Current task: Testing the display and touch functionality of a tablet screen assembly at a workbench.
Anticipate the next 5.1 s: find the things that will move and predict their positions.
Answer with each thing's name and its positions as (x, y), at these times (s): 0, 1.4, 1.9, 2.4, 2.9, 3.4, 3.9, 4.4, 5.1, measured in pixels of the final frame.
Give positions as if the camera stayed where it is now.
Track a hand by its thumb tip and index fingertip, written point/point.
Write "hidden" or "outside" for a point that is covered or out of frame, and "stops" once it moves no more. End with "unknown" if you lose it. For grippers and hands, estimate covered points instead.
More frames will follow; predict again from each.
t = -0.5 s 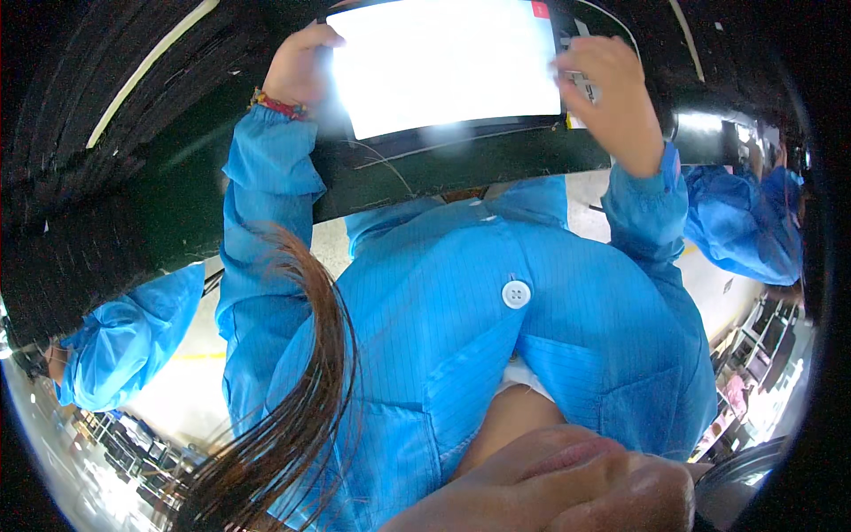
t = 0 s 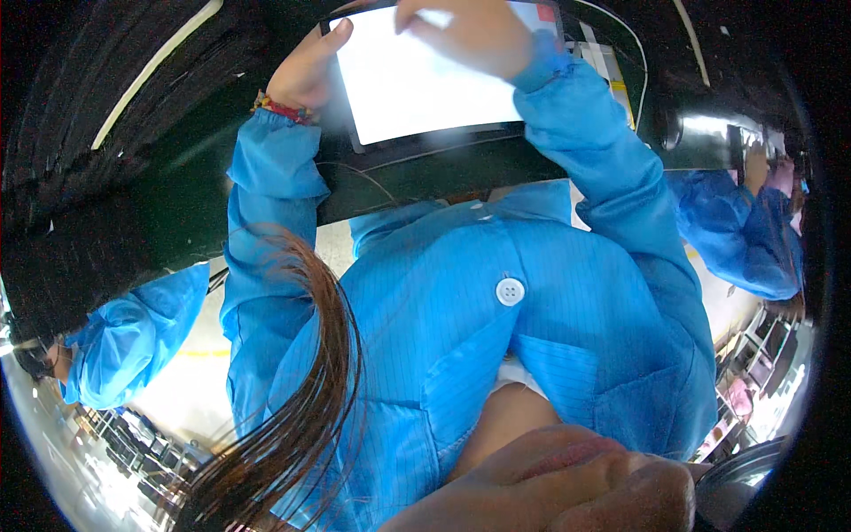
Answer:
tablet screen assembly: (448, 70) (450, 72) (447, 69) (447, 70) (449, 66) (446, 63) (446, 65) (448, 67) (424, 55)
left hand: (352, 29)/(375, 8) (317, 8)/(369, 9) (310, 2)/(386, 1) (314, 3)/outside outside outside outside outside (278, 9)/(338, 0)
right hand: (419, 19)/(414, 14) (467, 73)/(453, 32) (513, 79)/(499, 73) (571, 121)/(563, 111) (571, 116)/(562, 109) (556, 121)/(549, 116) (566, 114)/(557, 110) (501, 136)/(486, 121) (537, 10)/(539, 2)

